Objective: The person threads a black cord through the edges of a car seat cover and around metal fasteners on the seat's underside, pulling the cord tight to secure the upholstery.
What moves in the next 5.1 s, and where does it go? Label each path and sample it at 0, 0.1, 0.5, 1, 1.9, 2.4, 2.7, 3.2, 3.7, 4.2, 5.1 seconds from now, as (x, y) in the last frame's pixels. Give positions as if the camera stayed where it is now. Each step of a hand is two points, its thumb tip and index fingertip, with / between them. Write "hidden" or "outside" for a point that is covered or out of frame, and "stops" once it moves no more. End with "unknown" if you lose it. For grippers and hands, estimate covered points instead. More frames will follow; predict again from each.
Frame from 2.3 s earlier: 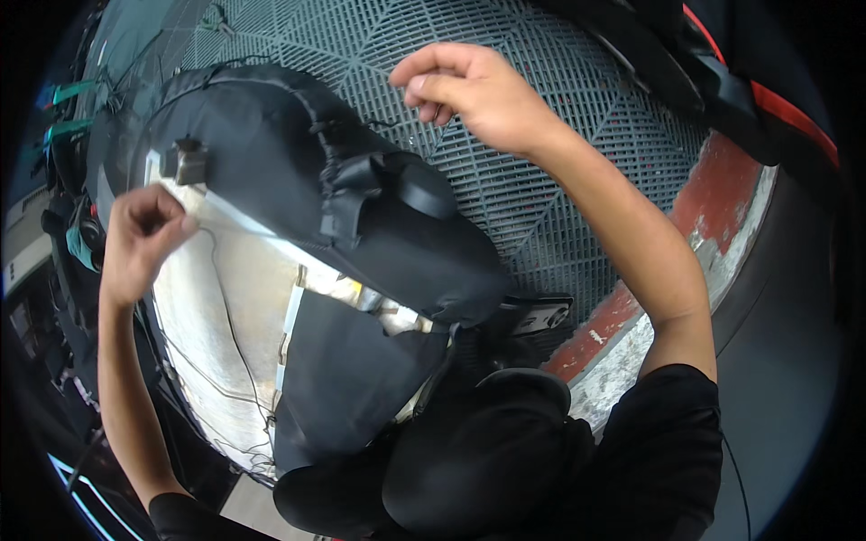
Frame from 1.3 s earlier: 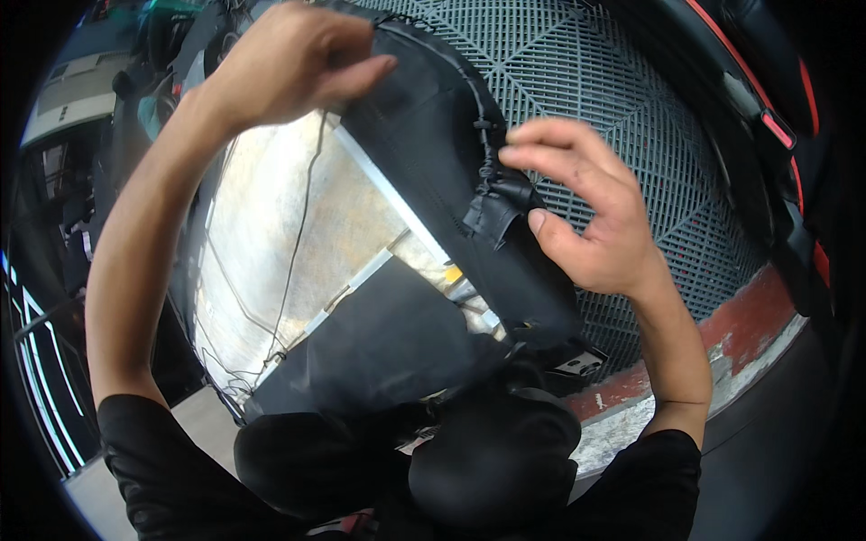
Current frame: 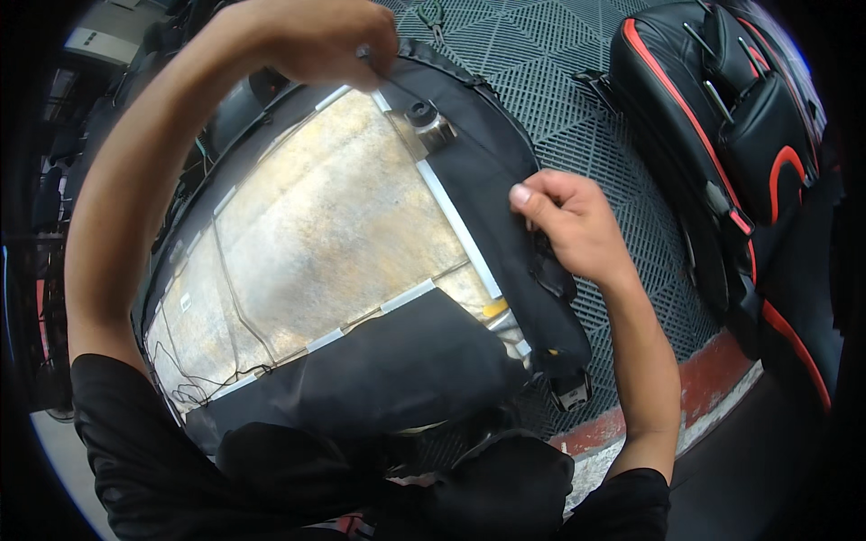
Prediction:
black cord: (460, 137) (463, 97) (486, 54) (545, 160) (420, 201) (411, 268) (421, 275) (397, 257) (379, 199) (381, 238) (397, 235)
left hand: (381, 74)/(381, 60) (370, 45)/(358, 48) outside (537, 189)/(542, 172) (328, 111)/(381, 131) (328, 220)/(349, 246) (356, 234)/(375, 260) (330, 191)/(351, 219) (323, 170)/(344, 178) (342, 296)/(348, 275) (380, 305)/(381, 302)
right hand: (517, 194)/(517, 209) (532, 172)/(528, 191) (570, 137)/(558, 148) (551, 96)/(551, 122) (534, 95)/(529, 116) (532, 88)/(538, 113) (485, 100)/(502, 120) (421, 144)/(438, 158) (391, 228)/(402, 214) (399, 265)/(405, 253) (401, 285)/(402, 277)

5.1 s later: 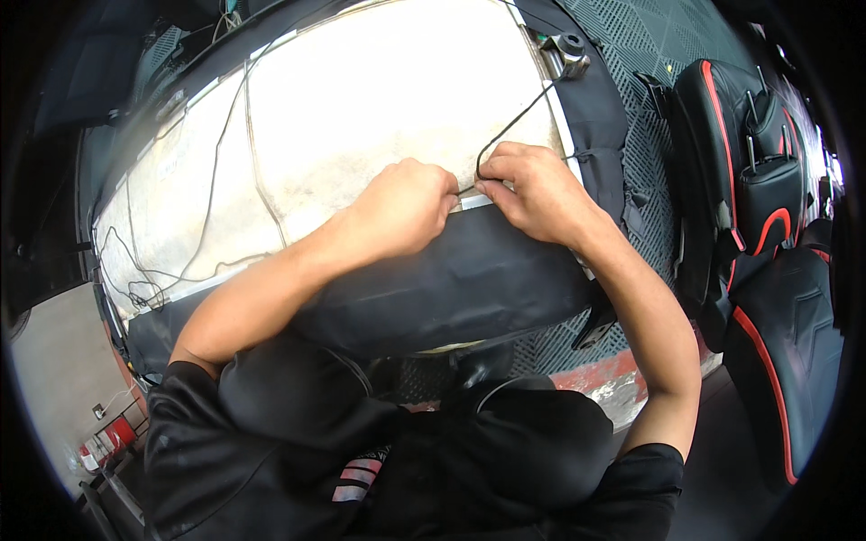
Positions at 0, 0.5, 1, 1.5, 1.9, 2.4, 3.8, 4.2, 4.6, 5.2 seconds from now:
black cord: (498, 137) (502, 158) (505, 181) (539, 167) (529, 149) (522, 156) (532, 105) (501, 145) (494, 145) (523, 142)
left hand: (450, 202)/(446, 200) (453, 197)/(463, 187) (448, 200)/(462, 186) (437, 199)/(459, 183) (443, 210)/(458, 201) (448, 200)/(450, 190) (493, 144)/(491, 155) (439, 182)/(438, 173) (442, 203)/(461, 177) (465, 210)/(480, 175)
right hand: (489, 186)/(487, 179) (473, 219)/(475, 204) (454, 224)/(475, 228) (455, 212)/(468, 215) (451, 210)/(457, 212) (563, 190)/(526, 212) (515, 129)/(509, 131) (491, 180)/(489, 174) (488, 187)/(493, 186) (496, 189)/(495, 191)

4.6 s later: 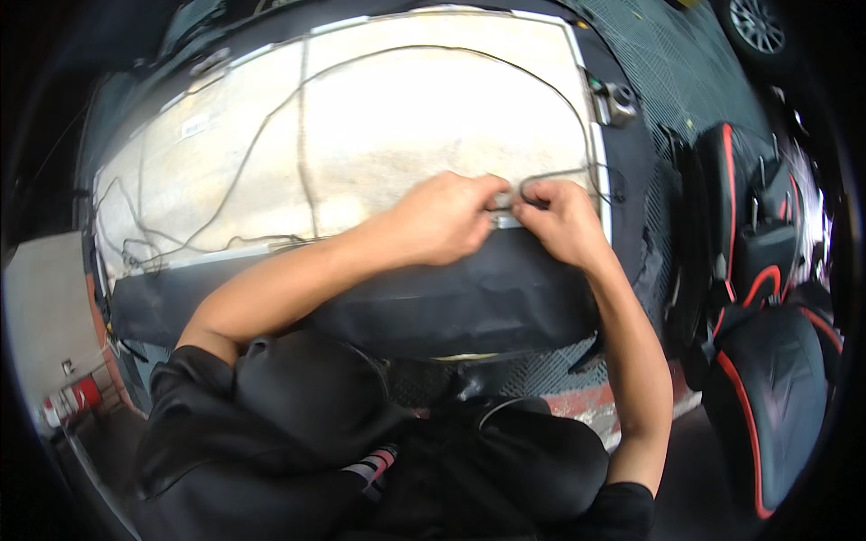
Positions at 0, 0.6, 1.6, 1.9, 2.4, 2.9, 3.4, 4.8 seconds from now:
black cord: (541, 176) (569, 179) (552, 188) (540, 202) (544, 193) (558, 184) (563, 190) (555, 177)
left hand: (486, 219)/(506, 198) (504, 230)/(522, 200) (501, 215)/(495, 231) (512, 200)/(493, 228) (498, 216)/(485, 228) (518, 217)/(521, 210) (523, 214)/(516, 207) (520, 210)/(520, 208)
right hand: (526, 213)/(529, 212) (534, 216)/(531, 217) (531, 223)/(533, 206) (493, 252)/(510, 250) (507, 232)/(514, 245) (500, 250)/(513, 261) (506, 273)/(520, 284) (556, 205)/(564, 193)

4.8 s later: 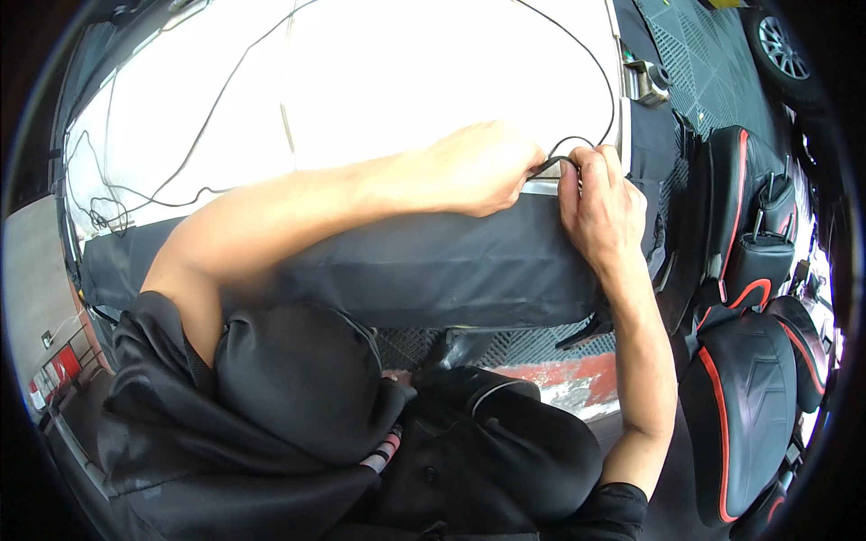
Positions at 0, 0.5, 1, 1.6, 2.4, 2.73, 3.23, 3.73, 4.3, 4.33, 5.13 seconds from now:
black cord: (568, 139) (584, 139) (561, 135) (590, 134) (590, 158) (590, 160) (584, 161) (577, 164) (585, 149) (582, 144) (610, 116)
left hand: (525, 170)/(524, 167) (538, 169)/(532, 165) (523, 176)/(527, 166) (529, 172)/(531, 156) (541, 146)/(553, 137) (546, 147)/(557, 138) (551, 142)/(562, 130) (532, 133)/(548, 117) (546, 178)/(561, 154) (543, 182)/(555, 160) (527, 189)/(536, 171)
right hand: (565, 170)/(577, 158) (579, 194)/(590, 184) (565, 145)/(579, 142) (610, 138)/(614, 136) (588, 213)/(622, 194) (516, 187)/(531, 203) (519, 204)/(525, 218) (477, 217)/(493, 229) (554, 195)/(562, 181) (553, 194)/(561, 178) (559, 157)/(556, 159)

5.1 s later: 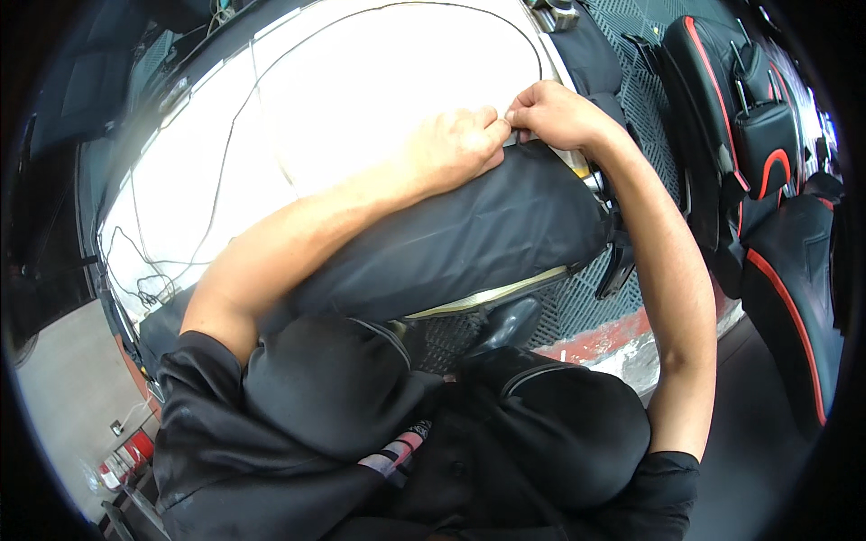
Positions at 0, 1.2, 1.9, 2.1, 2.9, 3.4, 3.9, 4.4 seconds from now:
black cord: (536, 57) (530, 106) (530, 109) (527, 110) (528, 108) (534, 105) (564, 109) outside
left hand: (495, 151)/(495, 132) (488, 153)/(474, 139) (486, 151)/(481, 139) (485, 141)/(478, 132) (461, 148)/(460, 138) (462, 160)/(457, 152) (572, 166)/(590, 106) unknown
right hand: (512, 112)/(514, 117) (520, 149)/(524, 141) (512, 151)/(510, 145) (511, 150)/(509, 144) (512, 150)/(511, 145) (518, 149)/(520, 145) (602, 116)/(580, 98) (666, 147)/(644, 136)

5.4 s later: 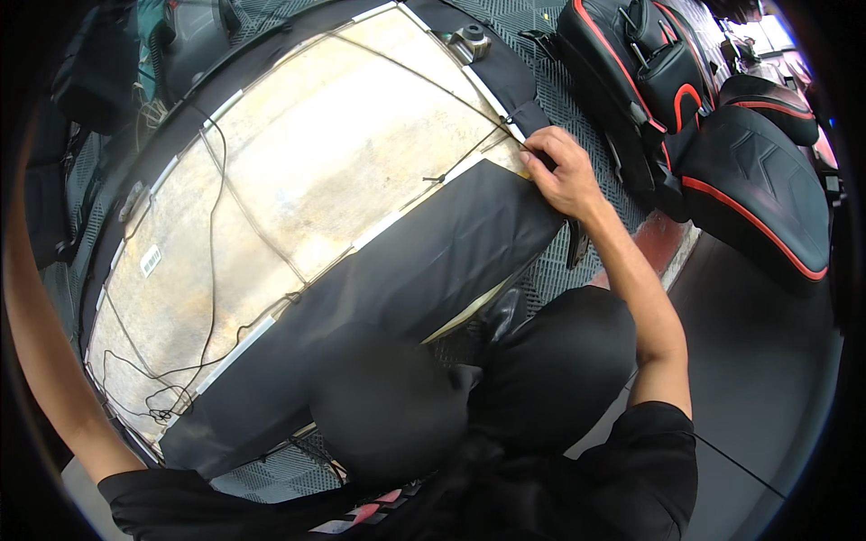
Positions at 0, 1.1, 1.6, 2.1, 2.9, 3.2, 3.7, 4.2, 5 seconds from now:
black cord: (426, 81) hidden (476, 98) (459, 51) (433, 51) (435, 54) (446, 58) (432, 61) (435, 115)
right hand: (528, 158)/(528, 147) (560, 158)/(548, 141) outside/(429, 21) outside outside outside unknown

